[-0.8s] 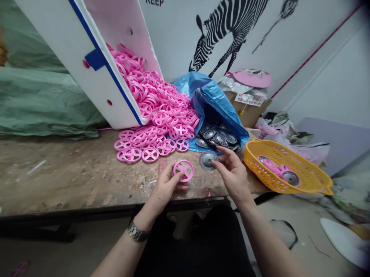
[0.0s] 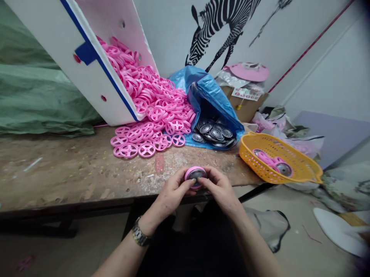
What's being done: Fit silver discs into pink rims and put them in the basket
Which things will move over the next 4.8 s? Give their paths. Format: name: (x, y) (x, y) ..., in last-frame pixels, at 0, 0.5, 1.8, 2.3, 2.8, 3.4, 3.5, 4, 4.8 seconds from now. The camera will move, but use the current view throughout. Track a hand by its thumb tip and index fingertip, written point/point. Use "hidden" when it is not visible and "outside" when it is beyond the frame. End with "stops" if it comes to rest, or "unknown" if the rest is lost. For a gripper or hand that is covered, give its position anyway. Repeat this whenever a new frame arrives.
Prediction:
pink spoked rim: (195, 176) (199, 179) (202, 180) (210, 180) hidden hidden hidden hidden hidden
silver disc: (196, 178) (199, 182) (202, 182) (210, 181) hidden hidden hidden hidden hidden
pink spoked rim: (179, 139) (179, 139) (179, 139) (179, 139) (179, 139) (177, 140) (177, 139) (174, 162) (173, 163)
left hand: (196, 179)/(199, 170) (199, 183)/(203, 179) (199, 188)/(200, 170) (206, 188)/(204, 165) (175, 164)/(173, 158) (174, 164)/(173, 159) (174, 164)/(172, 159) (175, 161)/(173, 156) (174, 162)/(173, 165)
right hand: (198, 178)/(196, 174) (202, 179)/(200, 179) (202, 182)/(201, 179) (214, 182)/(210, 173) (279, 144)/(287, 134) (182, 145)/(180, 144) (180, 144)/(179, 145) (181, 163)/(182, 168) (198, 143)/(196, 139)

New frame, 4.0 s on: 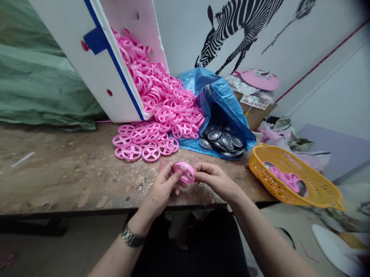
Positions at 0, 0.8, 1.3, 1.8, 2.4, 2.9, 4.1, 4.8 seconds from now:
pink spoked rim: (184, 172) (183, 175) (193, 177) (205, 188) (213, 196) (212, 197) (304, 189) hidden
silver disc: (205, 144) (208, 144) (211, 171) (203, 187) (208, 197) (208, 196) hidden hidden
pink spoked rim: (166, 147) (166, 147) (166, 147) (166, 147) (166, 147) (166, 147) (165, 146) (206, 181)
left hand: (185, 170)/(182, 164) (184, 172)/(181, 174) (195, 176)/(191, 173) (202, 189)/(203, 181) (207, 193)/(209, 194) (207, 200)/(211, 188) (172, 151)/(169, 136) (209, 184)/(204, 169)
right hand: (192, 174)/(191, 178) (209, 151)/(206, 146) (215, 169)/(219, 163) (206, 185)/(206, 176) (212, 193)/(211, 194) (211, 191)/(208, 191) (283, 179)/(283, 168) (210, 180)/(208, 165)

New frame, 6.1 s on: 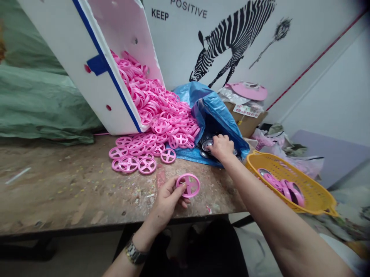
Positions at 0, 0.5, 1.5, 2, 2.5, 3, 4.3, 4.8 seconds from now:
pink spoked rim: (188, 185) (188, 187) (196, 190) (203, 199) (209, 207) (206, 203) (293, 187) hidden
silver disc: (208, 145) (210, 147) (206, 185) (201, 198) (205, 207) (202, 201) (289, 187) hidden
left hand: (188, 184)/(187, 181) (188, 185)/(188, 183) (198, 190)/(195, 180) (201, 199)/(202, 192) (204, 206)/(208, 204) (203, 207)/(203, 192) (188, 177)/(189, 165) (174, 159)/(172, 152)
right hand: (207, 146)/(213, 141) (213, 144)/(213, 146) (213, 182)/(215, 187) (206, 196)/(205, 187) (209, 203)/(209, 206) (208, 203)/(204, 198) (282, 185)/(287, 183) (238, 181)/(235, 177)

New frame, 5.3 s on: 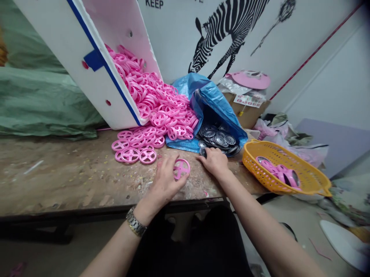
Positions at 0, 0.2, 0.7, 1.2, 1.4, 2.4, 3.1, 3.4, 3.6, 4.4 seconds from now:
pink spoked rim: (181, 169) (181, 173) (186, 176) (194, 181) (196, 182) (201, 189) (200, 186) (201, 186) (204, 188) (287, 179)
silver disc: (203, 152) (205, 154) (206, 169) (199, 178) (198, 181) (201, 195) (200, 187) (201, 188) (204, 190) (287, 180)
left hand: (185, 173)/(180, 155) (186, 177)/(180, 158) (189, 181)/(187, 160) (196, 186)/(191, 165) (198, 183)/(197, 177) (199, 186)/(202, 189) (198, 192)/(201, 180) (201, 195)/(199, 174) (202, 197)/(201, 174) (155, 159)/(149, 149)
right hand: (198, 155)/(205, 153) (204, 153)/(206, 153) (210, 165)/(211, 168) (203, 173)/(206, 175) (203, 175)/(207, 174) (203, 186)/(203, 190) (203, 189)/(202, 185) (204, 189)/(202, 184) (206, 192)/(204, 184) (286, 164)/(291, 156)

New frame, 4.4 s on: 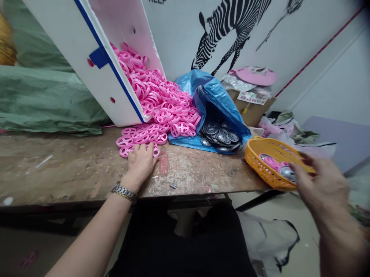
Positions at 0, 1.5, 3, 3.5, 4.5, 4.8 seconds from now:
pink spoked rim: (152, 151) (183, 166) (198, 178) (206, 185) stops
silver disc: (206, 142) (201, 157) (198, 179) (206, 187) stops
left hand: (158, 155)/(152, 145) (188, 174)/(186, 150) (202, 180)/(203, 172) (206, 190)/(207, 177) stops
right hand: (289, 160)/(295, 152) (211, 161)/(203, 157) (216, 191)/(207, 179) (209, 187)/(208, 181) (209, 186)/(209, 181) (207, 188)/(208, 184)

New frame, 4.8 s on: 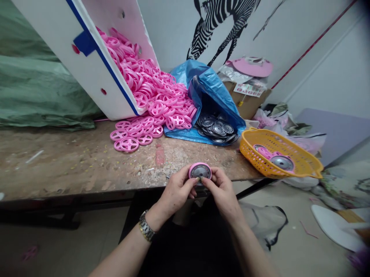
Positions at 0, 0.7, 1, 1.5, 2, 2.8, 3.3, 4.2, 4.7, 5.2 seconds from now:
pink spoked rim: (200, 173) (208, 179) (258, 154) hidden hidden hidden hidden hidden hidden hidden
silver disc: (200, 174) (208, 181) (257, 157) hidden hidden hidden hidden hidden hidden hidden
left hand: (199, 178)/(202, 169) (206, 184)/(209, 171) (189, 171)/(190, 159) (182, 166)/(182, 159) (182, 167)/(183, 161) (182, 168)/(184, 162) (182, 168)/(184, 162) (176, 161)/(177, 156) (197, 159)/(200, 154) (170, 124)/(176, 119)
right hand: (202, 177)/(203, 174) (207, 176)/(205, 177) (253, 153)/(253, 152) (266, 158)/(264, 152) (225, 179)/(220, 173) (217, 185)/(214, 173) stops

